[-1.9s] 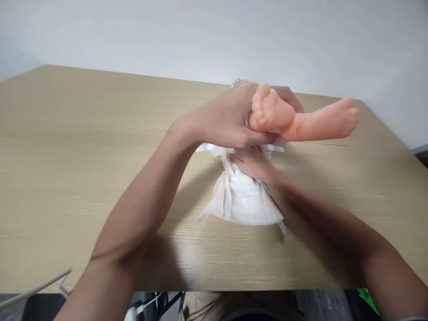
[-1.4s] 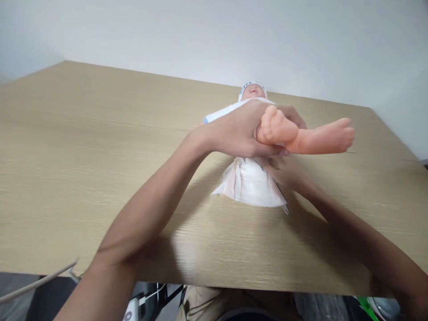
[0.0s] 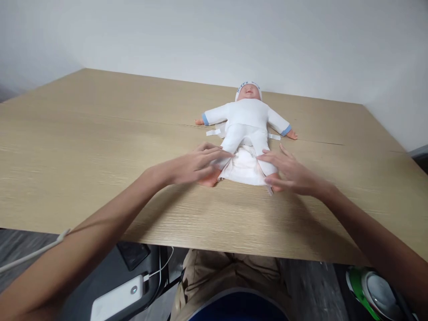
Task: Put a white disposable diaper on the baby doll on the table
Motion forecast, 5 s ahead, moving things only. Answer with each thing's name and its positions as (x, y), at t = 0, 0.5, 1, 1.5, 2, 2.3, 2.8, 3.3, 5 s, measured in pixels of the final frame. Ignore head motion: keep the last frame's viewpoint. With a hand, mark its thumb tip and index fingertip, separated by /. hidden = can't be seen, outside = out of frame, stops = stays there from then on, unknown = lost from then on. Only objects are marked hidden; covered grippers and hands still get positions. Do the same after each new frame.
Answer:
white disposable diaper: (243, 165) (247, 143) (246, 124) (242, 145) (245, 153) (243, 153) (243, 152) (242, 151) (243, 158)
left hand: (219, 170)/(233, 158) (235, 137)/(233, 139) (240, 104)/(239, 111) (234, 117)/(221, 137) (262, 125)/(259, 122) (266, 149)/(263, 139) (264, 151)/(264, 134) (263, 150)/(263, 128) (211, 152)/(202, 151)
right hand: (264, 180)/(255, 161) (267, 145)/(260, 146) (256, 113)/(256, 119) (262, 131)/(261, 141) (274, 155)/(280, 157) (273, 158)/(282, 164) (262, 132)/(271, 143) (262, 140)/(259, 137) unknown

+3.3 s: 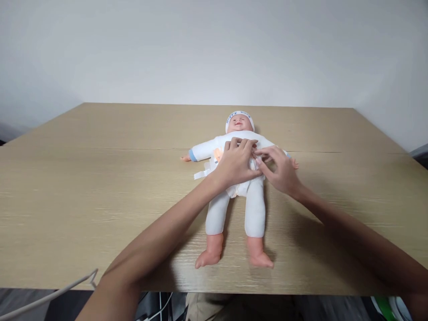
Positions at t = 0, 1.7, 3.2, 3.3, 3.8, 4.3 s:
left hand: (260, 168)/(257, 147) (208, 175)/(198, 175) (219, 143)/(219, 156) (224, 147)/(223, 152) (223, 169)/(222, 171) (237, 193)/(223, 193)

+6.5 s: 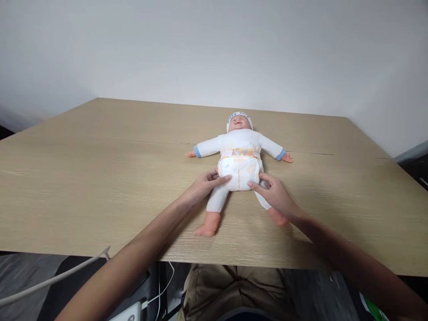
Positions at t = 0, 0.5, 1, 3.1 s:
baby doll in white outfit: (239, 157) (239, 157) (239, 157) outside
left hand: (235, 176)/(234, 173) (231, 172)/(228, 175) (217, 164)/(215, 164) outside
right hand: (247, 182)/(248, 181) (251, 181)/(257, 185) (270, 175)/(270, 174) unknown

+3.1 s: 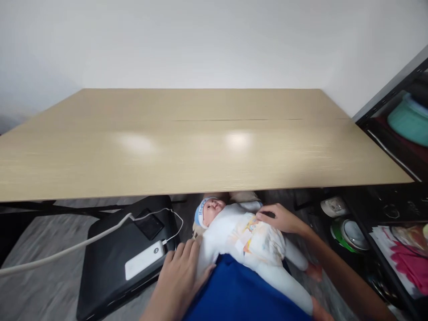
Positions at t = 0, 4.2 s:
left hand: (212, 260)/(206, 242) (287, 279)/(284, 251)

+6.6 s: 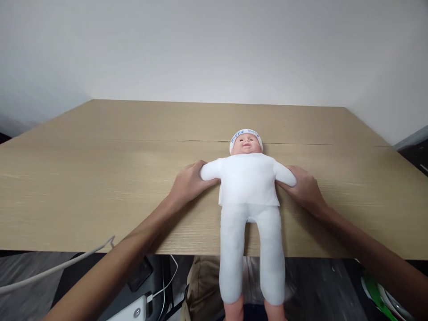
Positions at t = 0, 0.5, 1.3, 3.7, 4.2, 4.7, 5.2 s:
baby doll in white outfit: (249, 198) (244, 153) (245, 147) (248, 145) (248, 145) (248, 145) (245, 140)
white disposable diaper: hidden hidden hidden (254, 273) (254, 286) (242, 238) (242, 244)
left hand: (219, 178)/(207, 171) (221, 139)/(211, 137) (207, 141)/(202, 133) (251, 294)/(235, 284) (257, 306)/(236, 285) (215, 225)/(226, 216) (241, 188)/(259, 187)
right hand: (277, 178)/(280, 173) (264, 139)/(266, 132) (275, 143)/(273, 134) (264, 289)/(260, 270) (267, 287)/(267, 262) (231, 235)/(233, 208) (232, 236)/(232, 209)

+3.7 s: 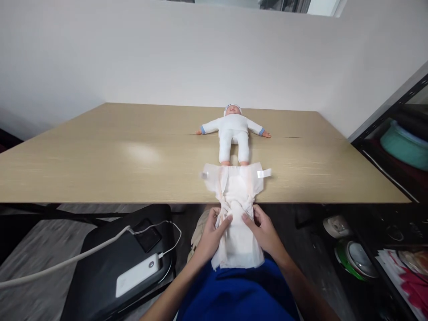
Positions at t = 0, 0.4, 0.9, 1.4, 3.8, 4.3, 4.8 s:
baby doll in white outfit: (233, 129) (233, 129) (233, 129) (233, 130) (237, 113) (232, 109) (226, 116)
white disposable diaper: (237, 210) (236, 214) (230, 197) (231, 200) (228, 140) (228, 140) (228, 144)
left hand: (233, 214)/(224, 217) (237, 223)/(225, 220) (211, 177)/(218, 172) (231, 166)/(244, 165) (233, 116)/(227, 114) (241, 116)/(237, 95) (241, 153)/(237, 149)
right hand: (242, 214)/(241, 211) (243, 211)/(244, 198) (223, 194)/(224, 178) (223, 195)/(224, 179) (235, 122)/(239, 107) unknown

